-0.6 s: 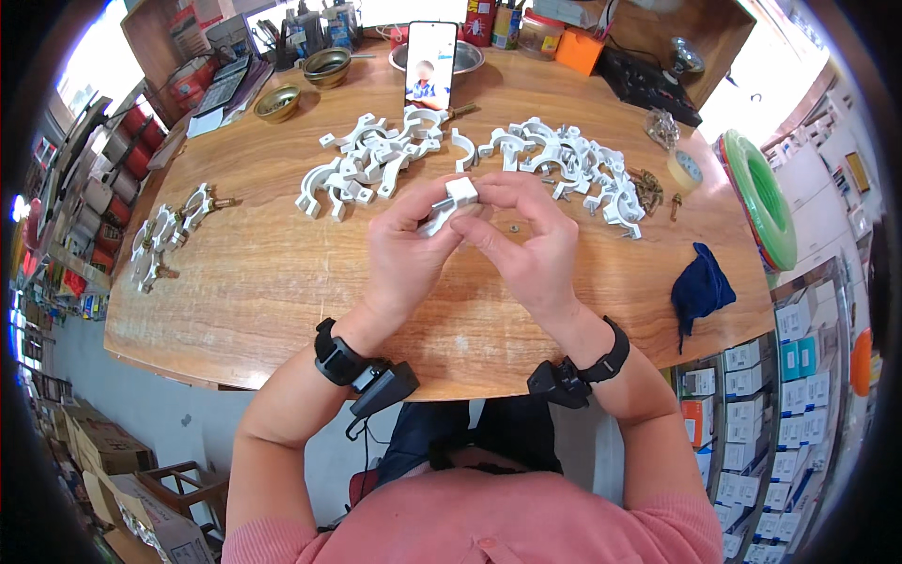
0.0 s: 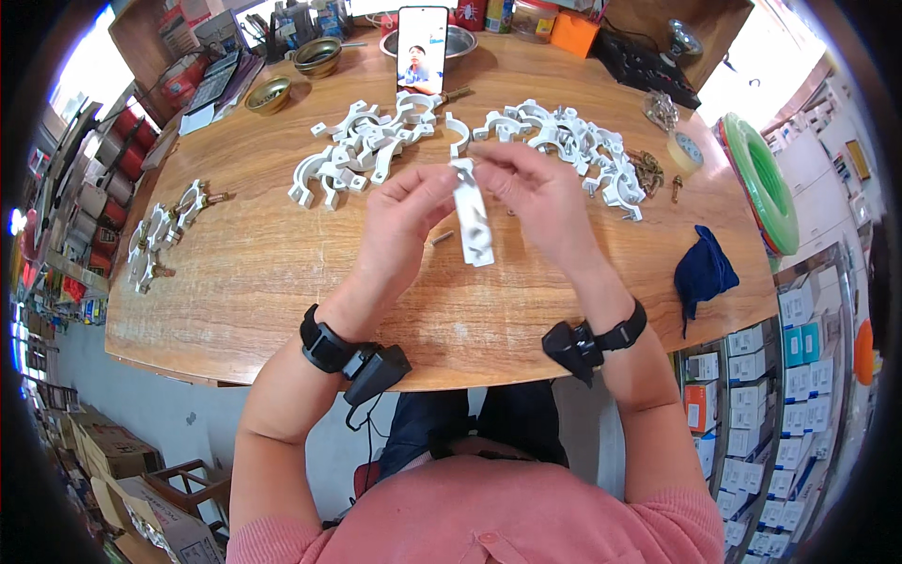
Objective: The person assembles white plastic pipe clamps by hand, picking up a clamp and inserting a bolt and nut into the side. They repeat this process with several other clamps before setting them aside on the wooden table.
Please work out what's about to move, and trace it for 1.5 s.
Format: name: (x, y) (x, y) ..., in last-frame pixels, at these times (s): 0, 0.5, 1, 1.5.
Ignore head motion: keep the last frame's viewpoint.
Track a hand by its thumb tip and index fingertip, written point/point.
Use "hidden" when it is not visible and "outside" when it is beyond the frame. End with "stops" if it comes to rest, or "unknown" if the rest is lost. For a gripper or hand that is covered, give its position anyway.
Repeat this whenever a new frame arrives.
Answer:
white plastic pipe clamp: (472, 214) (399, 193) (419, 208) (441, 229)
left hand: (446, 173)/(462, 171) (393, 141)/(409, 146) (413, 156)/(428, 159) (441, 176)/(457, 187)
right hand: (486, 170)/(482, 159) (486, 233)/(481, 218) (514, 198)/(518, 195) (521, 215)/(521, 208)

